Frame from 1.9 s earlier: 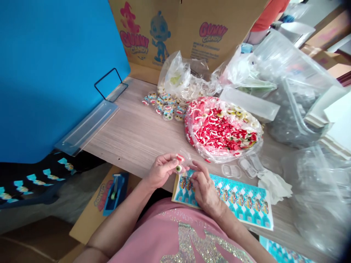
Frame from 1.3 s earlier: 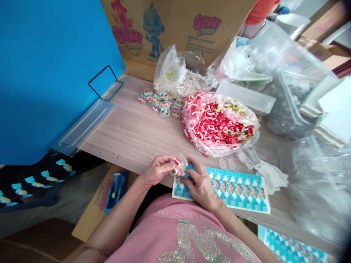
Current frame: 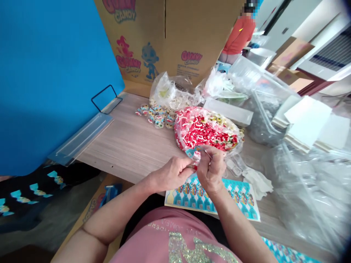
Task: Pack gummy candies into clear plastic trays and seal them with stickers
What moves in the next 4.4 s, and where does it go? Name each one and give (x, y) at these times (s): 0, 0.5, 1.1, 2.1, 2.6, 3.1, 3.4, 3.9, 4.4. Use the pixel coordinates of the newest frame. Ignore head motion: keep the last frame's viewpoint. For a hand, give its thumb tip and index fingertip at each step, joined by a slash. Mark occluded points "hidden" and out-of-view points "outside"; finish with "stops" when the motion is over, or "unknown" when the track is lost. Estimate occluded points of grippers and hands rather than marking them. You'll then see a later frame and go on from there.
clear plastic candy tray: (192, 164) (194, 165) (191, 159) (189, 167) (189, 173) (188, 168) (180, 156) (177, 159) (176, 162)
blue candy-shaped sticker: (196, 153) (217, 147) (195, 161) (190, 168) (191, 174) (189, 163) (187, 156) (177, 161) (175, 164)
left hand: (194, 171)/(195, 178) (192, 166)/(192, 167) (187, 162)/(188, 164) (184, 171)/(187, 176) (182, 175)/(183, 180) (186, 171)/(186, 169) (177, 155)/(175, 156) (175, 160)/(173, 159) (178, 160)/(173, 160)
right hand: (205, 155)/(202, 153) (220, 150)/(219, 147) (197, 162)/(199, 165) (197, 166)/(191, 164) (189, 180)/(188, 178) (187, 169)/(188, 170) (195, 165)/(193, 163) (181, 161)/(179, 164) (177, 160)/(177, 163)

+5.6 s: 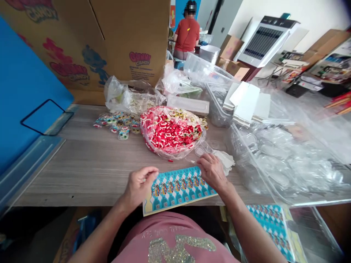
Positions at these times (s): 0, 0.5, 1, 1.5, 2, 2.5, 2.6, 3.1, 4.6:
clear plastic candy tray: (201, 154) (161, 167) (157, 169) (169, 168) (169, 170) (163, 173) (161, 172) (151, 168) (149, 174)
red and white teeth gummy: hidden (184, 147) (176, 154) (169, 163) (171, 167) (166, 168) (163, 168) (156, 161) (155, 166)
green eyeball gummy: hidden hidden hidden hidden hidden (199, 130) (200, 135) (156, 171) (156, 176)
left hand: (159, 172)/(160, 170) (160, 159)/(161, 152) (158, 159)/(165, 155) (168, 160)/(172, 157) (169, 164)/(172, 162) (164, 165)/(167, 163) (161, 164)/(165, 161) (152, 159)/(157, 153) (155, 182)/(159, 158)
right hand: (199, 162)/(198, 165) (182, 149)/(180, 152) (177, 143)/(178, 144) (185, 144)/(180, 143) (196, 133)/(196, 135) (200, 133)/(199, 135) (201, 135)/(200, 136) (162, 171)/(157, 171) (159, 178)/(152, 177)

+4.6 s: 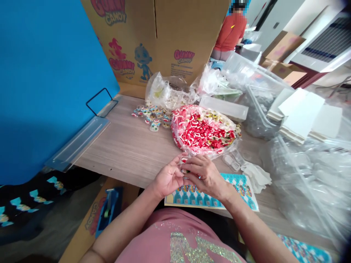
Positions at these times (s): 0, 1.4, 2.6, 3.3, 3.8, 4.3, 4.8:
clear plastic candy tray: (184, 166) (183, 165) (184, 170) (183, 169) (185, 169) (194, 163) (185, 170)
clear plastic tray lid: hidden hidden hidden (248, 168) (247, 156) (206, 158) (189, 164)
red and white teeth gummy: (184, 161) (183, 159) (184, 164) (184, 163) (186, 163) (194, 157) (184, 164)
green eyeball gummy: (184, 171) (183, 171) (182, 174) (180, 174) (183, 174) (194, 168) (185, 176)
left hand: (183, 176)/(187, 154) (185, 161)/(185, 153) (185, 162)/(186, 156) (185, 164)/(186, 157) (188, 165)/(188, 158) (185, 151)/(196, 151) (191, 170)/(186, 154)
right hand: (187, 173)/(180, 170) (188, 172)/(185, 173) (187, 175)/(182, 175) (259, 174)/(256, 172) (254, 158)/(248, 157) (213, 169)/(213, 174) (196, 171)/(198, 165)

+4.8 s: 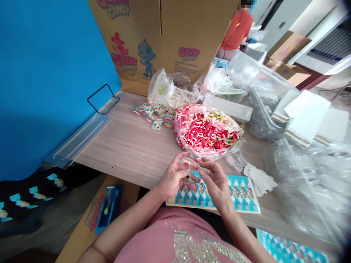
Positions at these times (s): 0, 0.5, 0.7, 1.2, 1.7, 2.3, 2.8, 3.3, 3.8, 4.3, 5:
clear plastic candy tray: (188, 169) (187, 175) (184, 167) (167, 160) (168, 164) (181, 176) (178, 175) (193, 177) (209, 166) (207, 160) (198, 160)
clear plastic tray lid: (191, 164) (188, 172) (185, 165) (168, 158) (169, 162) (182, 175) (179, 174) (194, 176) (209, 166) (207, 159) (198, 159)
blue candy-shaped sticker: hidden hidden hidden (179, 187) (179, 187) (179, 187) (179, 193) (219, 161) (234, 150) (254, 149) (207, 169)
red and white teeth gummy: (186, 164) (186, 162) (186, 161) (168, 155) (169, 158) (182, 171) (178, 170) (195, 172) (203, 168) (212, 162) hidden
green eyeball gummy: (188, 176) (185, 180) (182, 173) (165, 166) (167, 170) (177, 182) (173, 181) (189, 174) (205, 167) (200, 159) (196, 159)
left hand: (194, 171)/(189, 154) (191, 173)/(188, 171) (188, 169)/(186, 166) (169, 163)/(167, 161) (169, 166)/(168, 165) (177, 178)/(177, 176) (176, 178)/(175, 176) (193, 179)/(193, 176) (213, 174)/(208, 170) (207, 162)/(202, 162) (201, 163)/(199, 164)
right hand: (199, 171)/(200, 165) (191, 169)/(191, 162) (188, 163)/(188, 151) (182, 167)/(178, 162) (182, 171)/(179, 174) (191, 176)/(190, 178) (187, 185)/(182, 188) (220, 163)/(220, 158) (230, 153)/(227, 150) (242, 147)/(236, 140) (206, 163)/(205, 165)

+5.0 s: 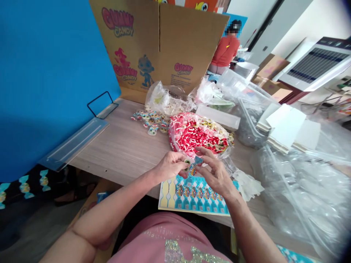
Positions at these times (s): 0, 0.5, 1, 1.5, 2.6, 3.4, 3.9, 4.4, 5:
clear plastic candy tray: (189, 164) (188, 163) (188, 166) (188, 167) (191, 173) (189, 168) (185, 164) (190, 166) (185, 162)
clear plastic tray lid: (189, 163) (188, 163) (189, 165) (188, 166) (190, 172) (189, 168) (184, 163) (189, 166) (183, 162)
blue candy-shaped sticker: (194, 168) (192, 169) (192, 170) (191, 170) (194, 177) (191, 166) (189, 165) (192, 166) (192, 157)
green eyeball gummy: (187, 162) (186, 163) (187, 165) (186, 166) (187, 172) (186, 167) (183, 171) (184, 169) (185, 168)
left hand: (192, 166)/(190, 167) (191, 167)/(190, 168) (188, 169)/(189, 171) (189, 170)/(190, 171) (189, 176)/(191, 179) (190, 170)/(189, 169) (184, 166)/(180, 168) (189, 169)/(184, 167) (184, 164)/(182, 163)
right hand: (196, 166)/(195, 168) (195, 167)/(192, 169) (196, 170)/(194, 171) (196, 169)/(194, 173) (196, 171)/(192, 170) (192, 172)/(191, 172) (188, 175)/(190, 156) (190, 170)/(198, 151) (191, 163)/(197, 154)

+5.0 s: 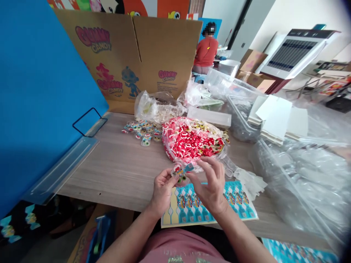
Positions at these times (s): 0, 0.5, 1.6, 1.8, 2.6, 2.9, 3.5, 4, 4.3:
clear plastic candy tray: (180, 174) (180, 178) (147, 135) (141, 129) (143, 133) stops
clear plastic tray lid: (180, 173) (179, 177) (145, 135) (140, 129) hidden hidden hidden hidden hidden
empty clear plastic tray: (224, 166) (224, 166) (224, 166) (224, 166) (224, 166) (224, 166) (218, 173) (207, 176) (205, 177)
blue candy-shaped sticker: (185, 169) (180, 179) (146, 136) (141, 129) hidden hidden hidden hidden hidden
left hand: (180, 175)/(178, 173) (181, 182)/(180, 174) (147, 142)/(143, 141) (144, 132)/(139, 131) (173, 181)/(175, 180) (175, 177)/(178, 177) (216, 178)/(215, 178) (209, 176)/(208, 181) (207, 176)/(206, 180)
right hand: (188, 172)/(192, 162) (186, 177)/(181, 176) (207, 175)/(202, 171) (229, 168)/(227, 164) (233, 166)/(229, 167) (235, 167)/(232, 163) (224, 178)/(223, 166) (212, 183)/(212, 171) (210, 182)/(208, 172)

